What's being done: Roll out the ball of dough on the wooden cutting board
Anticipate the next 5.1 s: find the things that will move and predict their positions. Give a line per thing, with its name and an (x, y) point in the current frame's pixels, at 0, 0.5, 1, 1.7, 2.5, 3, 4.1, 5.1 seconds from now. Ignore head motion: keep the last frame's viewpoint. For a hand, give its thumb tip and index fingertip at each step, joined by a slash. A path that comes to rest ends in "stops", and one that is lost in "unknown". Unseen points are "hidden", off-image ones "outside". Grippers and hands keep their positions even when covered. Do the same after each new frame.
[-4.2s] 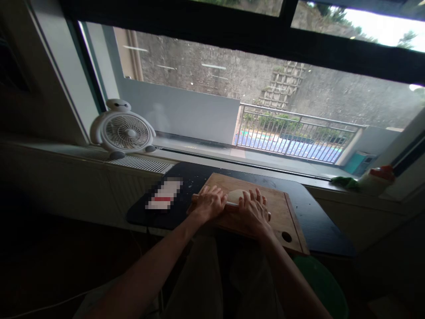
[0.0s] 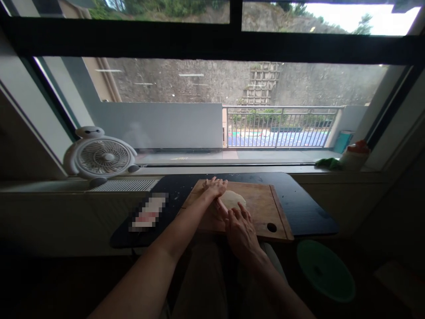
wooden rolling pin with red and white label: (222, 206) (215, 212) (217, 208) (224, 204) (219, 206) stops
right hand: (230, 220)/(226, 212) (220, 230)/(217, 214) (224, 230)/(217, 213) (237, 215)/(232, 209) (243, 197)/(239, 194) (236, 198)/(236, 189) (237, 202)/(239, 192) (238, 197)/(241, 191)

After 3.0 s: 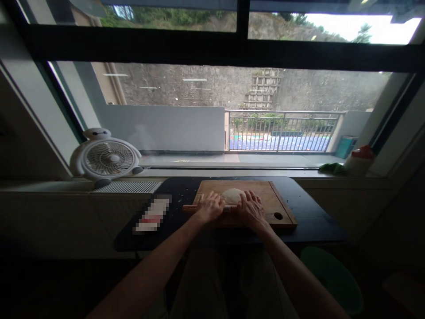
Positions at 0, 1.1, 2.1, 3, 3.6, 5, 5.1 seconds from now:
left hand: (225, 201)/(224, 200) (228, 207)/(226, 201) (234, 204)/(233, 199) (233, 200)/(232, 199) (232, 201)/(231, 200) (227, 192)/(225, 194) (226, 190)/(224, 193)
right hand: (241, 203)/(241, 194) (242, 206)/(244, 197) (243, 202)/(246, 195) (243, 199)/(243, 193) (242, 199)/(243, 195) (243, 189)/(242, 193) (242, 187)/(241, 191)

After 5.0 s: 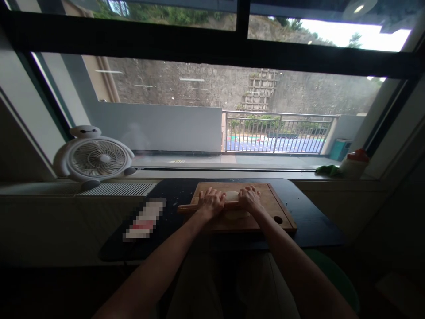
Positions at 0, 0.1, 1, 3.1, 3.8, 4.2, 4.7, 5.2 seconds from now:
wooden rolling pin with red and white label: (220, 206) (219, 206) (225, 206) (230, 199) (230, 205) (229, 203) (225, 208) (231, 207)
left hand: (226, 195)/(223, 197) (225, 193)/(223, 195) (226, 203)/(224, 202) (229, 187)/(225, 193) (224, 194)/(224, 195) (224, 190)/(224, 192) (220, 190)/(220, 187) (230, 195)/(228, 190)
right hand: (242, 192)/(240, 195) (241, 190)/(240, 193) (244, 188)/(245, 189) (247, 189)/(248, 192) (246, 201)/(247, 204) (240, 212)/(238, 208) (238, 219)/(235, 212) (240, 220)/(238, 210)

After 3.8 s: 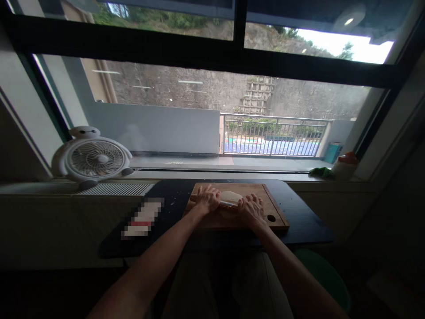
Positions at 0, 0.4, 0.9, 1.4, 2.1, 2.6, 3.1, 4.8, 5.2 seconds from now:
wooden rolling pin with red and white label: (226, 204) (224, 202) (221, 207) (227, 206) (226, 206) (223, 209) (225, 198) (220, 196) (223, 190)
left hand: (220, 194)/(220, 194) (220, 190)/(221, 192) (216, 190)/(216, 187) (226, 194)/(224, 190) (226, 188)/(227, 191) (213, 199)/(214, 198) (221, 183)/(217, 188) (213, 188)/(212, 186) (220, 180)/(219, 181)
right hand: (241, 200)/(242, 202) (235, 210)/(234, 207) (233, 217)/(230, 210) (235, 218)/(234, 208) (231, 223)/(230, 210) (237, 214)/(238, 211) (238, 185)/(241, 191) (230, 184)/(229, 186) (234, 182)/(233, 180)

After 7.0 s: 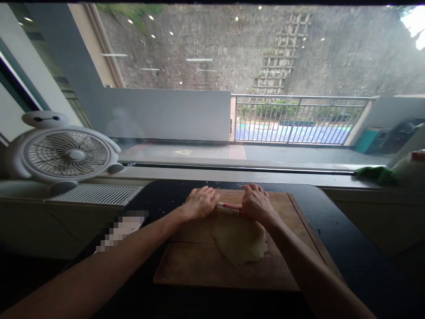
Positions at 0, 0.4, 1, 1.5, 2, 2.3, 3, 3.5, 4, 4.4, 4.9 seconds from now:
wooden rolling pin with red and white label: (227, 209) (228, 203) (228, 204) (217, 212) (216, 219) (215, 212) (217, 218) (215, 218) (215, 212) (215, 215) (212, 221)
left hand: (218, 198)/(217, 196) (221, 190)/(218, 190) (221, 200)/(220, 196) (205, 221)/(204, 208) (196, 222)/(200, 209) (196, 220)/(199, 208) (193, 221)/(196, 206) (191, 219)/(186, 202) (183, 213)/(173, 198) (182, 214)/(177, 202) (180, 213)/(183, 210)
right hand: (246, 195)/(243, 188) (246, 183)/(243, 179) (247, 187)/(243, 182) (242, 183)/(238, 179) (246, 205)/(243, 197) (236, 185)/(235, 180) (252, 203)/(247, 193) (257, 205)/(251, 195) (252, 201)/(247, 191) (253, 200)/(250, 194) (256, 221)/(247, 215)

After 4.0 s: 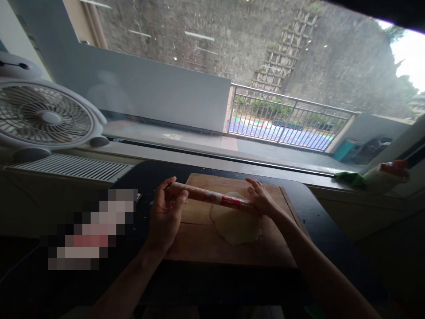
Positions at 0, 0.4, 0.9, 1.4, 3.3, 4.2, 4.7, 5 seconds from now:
wooden rolling pin with red and white label: (215, 198) (215, 200) (214, 205) (212, 201) (218, 230) (225, 183) (226, 186) (226, 186)
left hand: (187, 194)/(175, 179) (185, 195)/(179, 183) (184, 194)/(185, 192) (186, 196)/(185, 193) (197, 278)/(198, 257) (227, 185)/(228, 179) (226, 187)/(229, 183) (224, 187)/(227, 182)
right hand: (250, 191)/(245, 182) (252, 190)/(247, 185) (254, 208)/(245, 203) (249, 191)/(241, 190) (217, 179)/(217, 173) (247, 171)/(247, 181) (250, 179)/(249, 186) (248, 179)/(247, 186)

